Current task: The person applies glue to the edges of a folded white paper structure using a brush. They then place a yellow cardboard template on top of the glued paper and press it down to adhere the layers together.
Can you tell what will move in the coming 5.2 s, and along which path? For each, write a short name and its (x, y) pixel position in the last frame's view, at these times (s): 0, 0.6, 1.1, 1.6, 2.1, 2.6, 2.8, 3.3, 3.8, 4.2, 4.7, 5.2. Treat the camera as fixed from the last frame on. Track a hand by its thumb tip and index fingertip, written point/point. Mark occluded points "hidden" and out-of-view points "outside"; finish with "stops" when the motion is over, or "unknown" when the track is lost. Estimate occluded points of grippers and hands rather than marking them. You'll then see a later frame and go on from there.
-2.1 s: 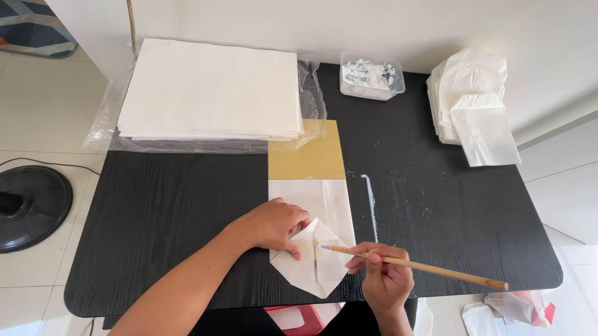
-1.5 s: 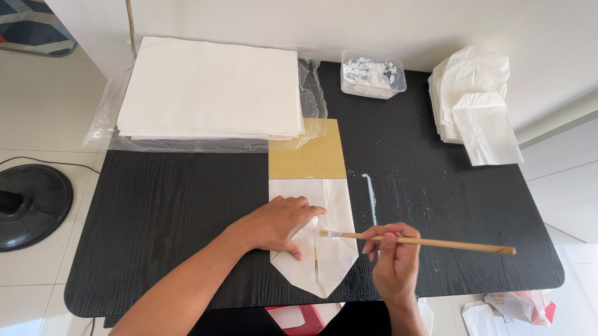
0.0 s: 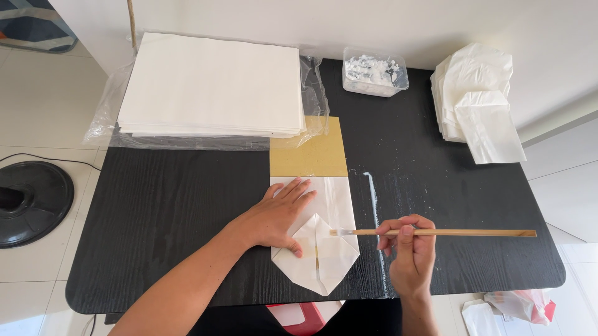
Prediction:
wooden-handled glue brush: (432, 232) (421, 224) (422, 222) (404, 214) (434, 209) (464, 95) (437, 68) (415, 73) (406, 92) (404, 98) stops
left hand: (301, 258)/(314, 193) (302, 258)/(310, 191) (302, 258)/(310, 191) (302, 258)/(309, 190) (302, 257)/(310, 190) (302, 261)/(296, 227) (302, 261)/(296, 228) (302, 261)/(295, 227) (300, 261)/(293, 232) (299, 252)/(286, 242) (301, 259)/(300, 206) (299, 259)/(304, 215)
right hand: (407, 228)/(401, 228) (397, 221)/(392, 221) (397, 218)/(393, 218) (381, 211)/(375, 212) (412, 203)/(408, 203) (435, 89)/(439, 89) (421, 65)/(416, 65) (405, 76)/(401, 70) (393, 126)/(414, 114) (333, 248)/(334, 223) (331, 256)/(329, 230) (331, 253)/(325, 241)

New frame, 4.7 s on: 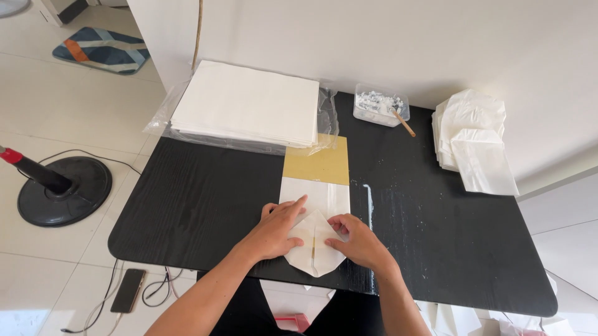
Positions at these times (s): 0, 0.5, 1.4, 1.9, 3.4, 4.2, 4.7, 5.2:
wooden-handled glue brush: (402, 120) (402, 120) (402, 120) (402, 120) (404, 119) (432, 142) (406, 228) (388, 238)
left hand: (302, 244)/(306, 199) (300, 244)/(309, 207) (294, 262)/(315, 246) (301, 277)/(315, 251) (309, 283)/(309, 254) (305, 276)/(296, 278) (320, 285)/(312, 228) (321, 285)/(314, 236)
right hand: (328, 245)/(329, 225) (328, 242)/(324, 231) (333, 264)/(315, 245) (314, 282)/(314, 244) (398, 132)/(411, 122) (465, 143)/(449, 144) (434, 223)/(412, 227) (392, 240)/(380, 244)

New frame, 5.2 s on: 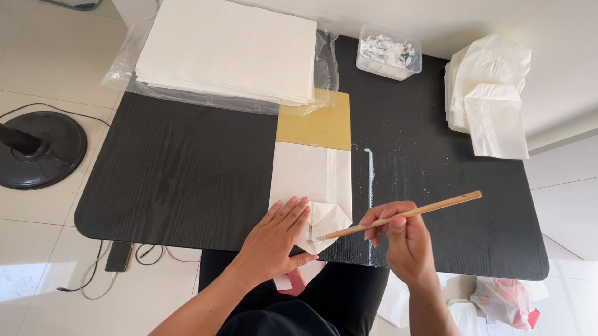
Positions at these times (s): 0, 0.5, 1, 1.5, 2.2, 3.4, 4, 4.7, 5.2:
wooden-handled glue brush: (394, 217) (383, 223) (413, 218) (391, 225) (396, 229) (392, 232) (413, 245) (423, 255) (396, 242)
right hand: (397, 217)/(383, 221) (371, 228)/(352, 235) (393, 227)/(379, 226) (362, 230)/(358, 231) (365, 234)/(362, 234) (368, 243)/(364, 247) (380, 247)/(375, 243) (388, 261)/(382, 257) (366, 253)/(361, 252)

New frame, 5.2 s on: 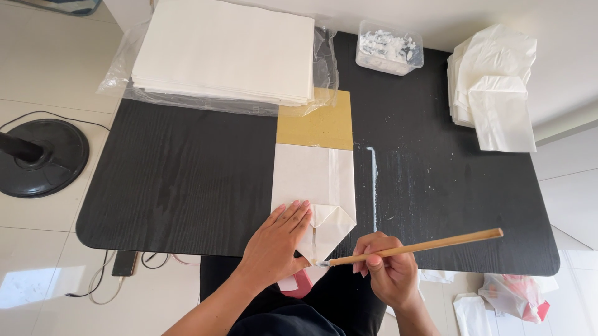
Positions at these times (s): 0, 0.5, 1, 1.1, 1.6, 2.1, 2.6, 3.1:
wooden-handled glue brush: (404, 249) (388, 219) (390, 220) (394, 221) (417, 219) (404, 222) (409, 221) (409, 232)
right hand: (373, 257)/(367, 256) (371, 222)/(362, 225) (375, 223)/(366, 228) (380, 222)/(371, 227) (399, 221)/(390, 228) (386, 226)/(378, 232) (380, 228)/(377, 227) (376, 233)/(377, 237)

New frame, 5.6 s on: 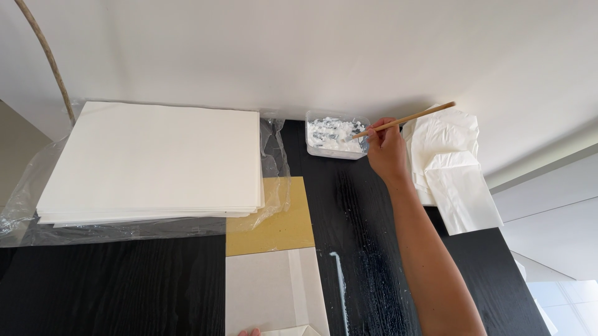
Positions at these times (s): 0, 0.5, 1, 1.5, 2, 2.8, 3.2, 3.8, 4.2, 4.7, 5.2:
wooden-handled glue brush: (396, 122) (380, 120) (407, 147) outside outside outside outside outside outside outside outside
folded white paper bag: hidden hidden hidden (275, 323) (272, 332) outside stops
right hand: (373, 130)/(374, 128) (363, 128)/(364, 126) (389, 143)/(392, 144) outside outside outside outside outside outside outside outside

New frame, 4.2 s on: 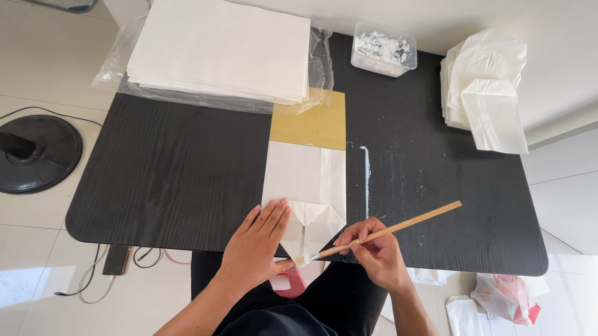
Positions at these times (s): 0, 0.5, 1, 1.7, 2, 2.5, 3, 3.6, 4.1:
wooden-handled glue brush: (381, 232) (374, 227) (381, 239) (399, 239) (394, 240) (386, 241) (377, 238) (376, 237) (417, 246)
right hand: (352, 240)/(361, 243) (348, 234)/(357, 236) (355, 245)/(365, 247) (368, 245)/(377, 249) (361, 245)/(371, 249) (354, 247)/(363, 249) (347, 244)/(356, 245) (346, 242)/(353, 243) (377, 248)/(386, 251)

